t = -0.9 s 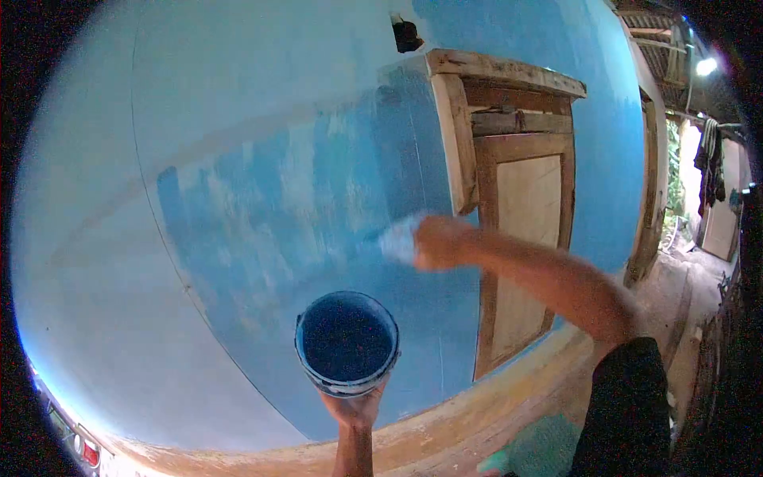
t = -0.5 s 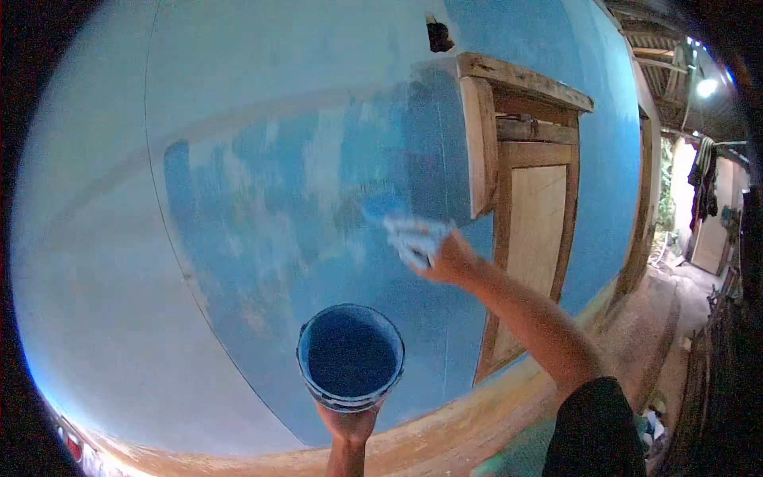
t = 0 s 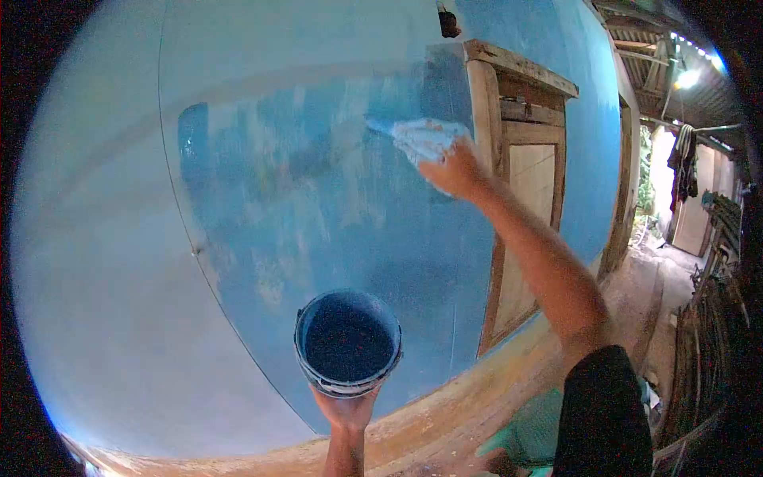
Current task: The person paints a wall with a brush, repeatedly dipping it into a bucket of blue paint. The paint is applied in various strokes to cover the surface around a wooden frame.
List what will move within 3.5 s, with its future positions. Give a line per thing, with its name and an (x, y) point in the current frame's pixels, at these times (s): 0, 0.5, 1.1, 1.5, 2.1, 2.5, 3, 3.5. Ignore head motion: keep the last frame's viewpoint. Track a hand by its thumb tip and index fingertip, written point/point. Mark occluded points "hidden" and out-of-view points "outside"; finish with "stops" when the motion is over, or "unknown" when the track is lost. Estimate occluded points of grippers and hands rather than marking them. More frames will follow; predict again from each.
small blue paint bucket: (348, 343) (362, 356) (380, 379) (366, 390) (357, 394) (352, 388) (343, 385) (389, 295)
paint-covered paintbrush: (399, 132) (405, 277) (381, 399) (373, 403) (359, 397) (351, 399) (353, 422) (443, 285)
left hand: (316, 372)/(340, 346) (322, 378)/(347, 355) (341, 381)/(363, 362) (325, 389)/(345, 368) (315, 405)/(336, 386) (312, 404)/(334, 383) (310, 419)/(341, 393) (357, 336)/(387, 305)
right hand: (411, 174)/(401, 162) (425, 295)/(419, 286) (403, 413)/(389, 407) (388, 414)/(385, 410) (383, 410)/(376, 391) (377, 416)/(364, 400) (376, 433)/(358, 421) (468, 291)/(449, 282)

